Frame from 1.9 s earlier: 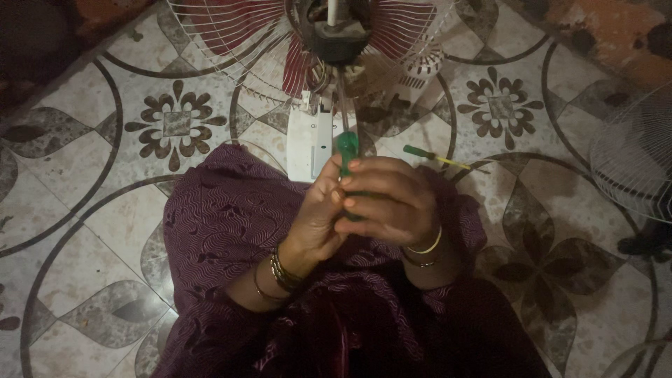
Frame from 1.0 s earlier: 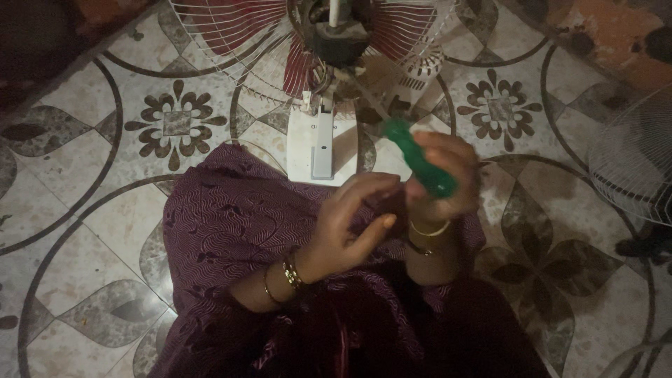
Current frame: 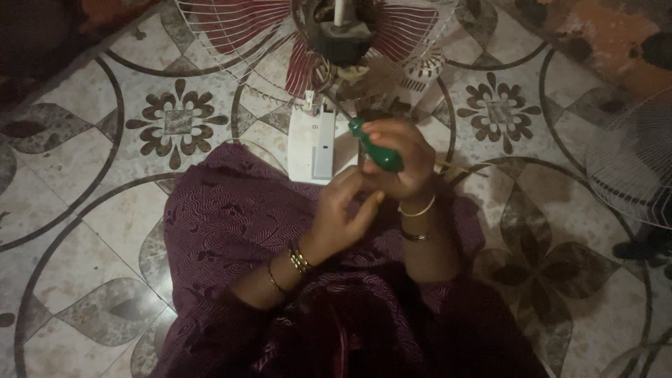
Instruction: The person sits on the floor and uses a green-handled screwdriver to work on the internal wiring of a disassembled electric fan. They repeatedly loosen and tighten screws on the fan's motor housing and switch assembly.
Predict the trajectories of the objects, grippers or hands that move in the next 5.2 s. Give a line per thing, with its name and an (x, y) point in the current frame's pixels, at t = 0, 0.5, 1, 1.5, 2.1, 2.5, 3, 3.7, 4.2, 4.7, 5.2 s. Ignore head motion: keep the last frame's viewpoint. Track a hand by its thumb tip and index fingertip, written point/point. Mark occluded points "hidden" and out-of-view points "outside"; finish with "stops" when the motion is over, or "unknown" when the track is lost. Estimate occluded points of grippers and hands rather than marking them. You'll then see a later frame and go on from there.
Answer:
large green-handled screwdriver: (360, 130) (365, 119) (351, 122) (338, 121) (352, 132) (355, 135) (352, 125) (355, 116) (353, 122) (355, 125) (365, 122)
left hand: (382, 194)/(379, 184) (380, 192)/(380, 183) (358, 173)/(356, 160) (324, 142)/(346, 135) (344, 137)/(360, 128) (345, 132)/(366, 128) (340, 143)/(362, 138) (339, 123)/(365, 121) (338, 135)/(362, 133) (341, 131)/(370, 132) (361, 129)/(390, 128)
right hand: (359, 171)/(377, 138) (357, 146)/(371, 121) (336, 159)/(346, 122) (316, 163)/(333, 132) (352, 164)/(344, 123) (346, 163)/(358, 125) (337, 174)/(354, 139) (355, 154)/(365, 131) (342, 173)/(355, 142) (338, 180)/(351, 152) (356, 170)/(373, 141)

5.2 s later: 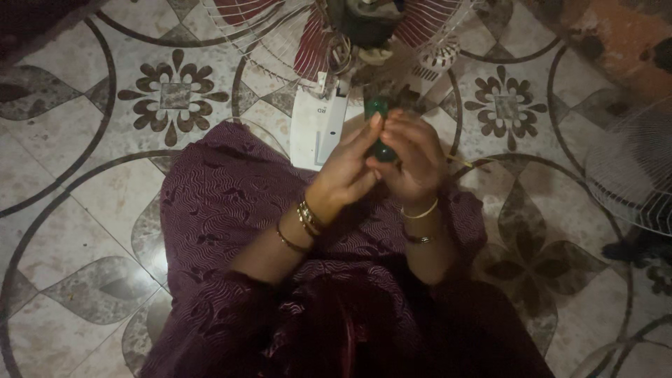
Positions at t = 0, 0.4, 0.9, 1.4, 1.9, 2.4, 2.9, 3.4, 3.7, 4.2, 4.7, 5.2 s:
large green-handled screwdriver: (376, 111) (378, 111) (387, 102) (373, 105) (429, 152) (401, 114) (411, 134) (404, 123) (400, 127) (411, 118) (424, 112) (409, 111)
left hand: (370, 118)/(400, 119) (374, 125)/(401, 123) (376, 116)/(396, 108) (378, 127)/(390, 123) (398, 190)/(402, 177) (394, 176)/(393, 154) (404, 192)/(400, 146) (402, 190)/(398, 139) (396, 190)/(397, 139) (406, 201)/(407, 146) (409, 203)/(413, 150) (409, 203)/(408, 146)
right hand: (364, 160)/(383, 132) (366, 164)/(386, 137) (384, 143)/(403, 115) (376, 133)/(384, 108) (427, 193)/(470, 185) (400, 149)/(424, 116) (409, 181)/(444, 171) (404, 183)/(436, 165) (388, 187)/(413, 167) (405, 167)/(427, 154) (418, 149)/(463, 144) (409, 147)/(431, 132)

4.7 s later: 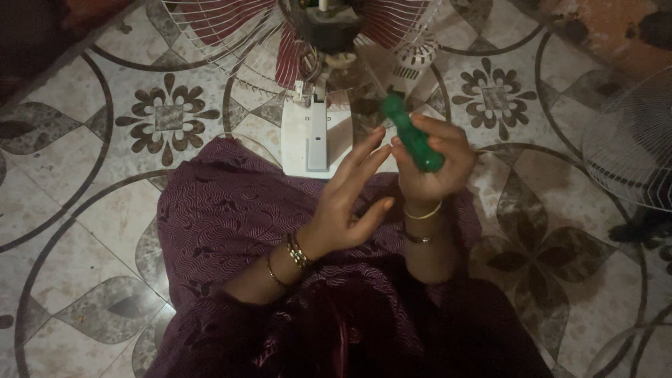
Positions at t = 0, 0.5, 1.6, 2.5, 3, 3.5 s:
large green-handled screwdriver: (395, 109) (379, 109) (421, 112) (412, 113) (429, 111) (414, 112)
table fan with red blades: (319, 51) (319, 51) (327, 48) (340, 58) stops
left hand: (390, 201)/(386, 149) (390, 201)/(380, 145) (334, 99)/(311, 73) (328, 114)/(318, 92) stops
right hand: (393, 146)/(436, 137) (383, 145)/(402, 129) (438, 144)/(474, 125) (423, 152)/(462, 127) (442, 142)/(481, 128) (421, 142)/(457, 129)

